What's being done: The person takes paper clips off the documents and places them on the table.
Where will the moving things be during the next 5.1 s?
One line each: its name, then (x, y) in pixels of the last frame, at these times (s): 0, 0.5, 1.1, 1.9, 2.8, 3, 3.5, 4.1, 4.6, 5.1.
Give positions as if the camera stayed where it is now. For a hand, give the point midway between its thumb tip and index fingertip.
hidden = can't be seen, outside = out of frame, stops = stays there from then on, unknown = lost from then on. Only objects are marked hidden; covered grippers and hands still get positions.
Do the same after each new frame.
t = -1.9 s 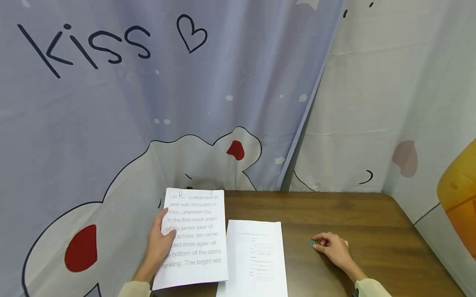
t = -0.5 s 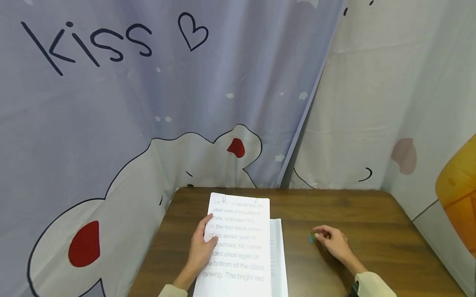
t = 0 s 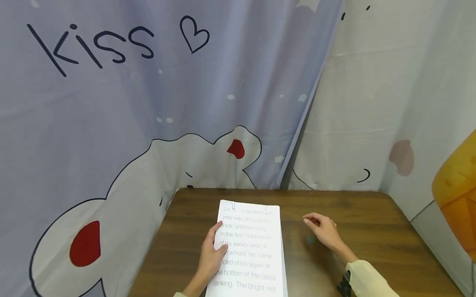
white document with large print: (248, 252) (257, 255) (265, 257) (269, 258) (272, 260) (272, 260) (272, 260) (273, 259) (272, 259) (268, 258)
pale green paper clip: (266, 208) (276, 213) (284, 217) hidden hidden hidden hidden (294, 216) (300, 216) (309, 222)
purple-blue paper clip: (234, 205) (243, 210) (250, 212) (253, 214) (256, 216) (256, 216) (256, 216) (257, 216) (257, 217) (253, 216)
left hand: (222, 233) (231, 236) (238, 239) (240, 242) (244, 242) (244, 243) (243, 243) (244, 243) (243, 244) (240, 243)
right hand: (300, 217) (290, 211) (282, 211) (283, 219) (285, 219) (286, 219) (285, 218) (290, 215) (297, 211) (305, 217)

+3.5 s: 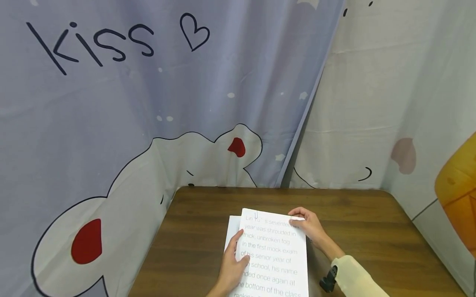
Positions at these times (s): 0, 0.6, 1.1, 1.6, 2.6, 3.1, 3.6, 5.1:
pale green paper clip: hidden (294, 215) (300, 214) (310, 220) (315, 230) (315, 236) (315, 238) hidden
right hand: (286, 217) (291, 214) (297, 210) (306, 216) (312, 225) (311, 231) (311, 233) (288, 202)

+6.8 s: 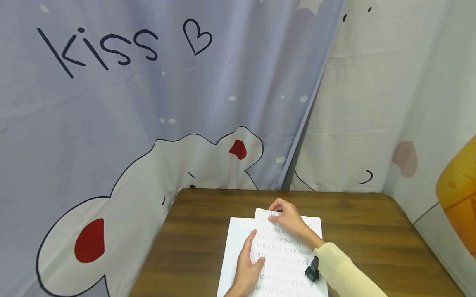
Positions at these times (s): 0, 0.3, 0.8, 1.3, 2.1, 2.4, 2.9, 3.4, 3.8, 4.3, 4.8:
white document with large print: (288, 257) (288, 257) (289, 258) (287, 258) (283, 255) (279, 253) (276, 252) (272, 251) stops
purple-blue paper clip: (270, 214) (271, 212) (274, 208) (280, 203) (303, 204) (311, 206) (318, 215) (321, 230) (322, 236) stops
left hand: (257, 242) (257, 241) (259, 242) (258, 243) (253, 239) (250, 237) (246, 235) (244, 235) stops
right hand: (267, 212) (267, 211) (271, 208) (277, 203) (299, 204) (308, 205) (314, 215) (317, 230) (318, 236) stops

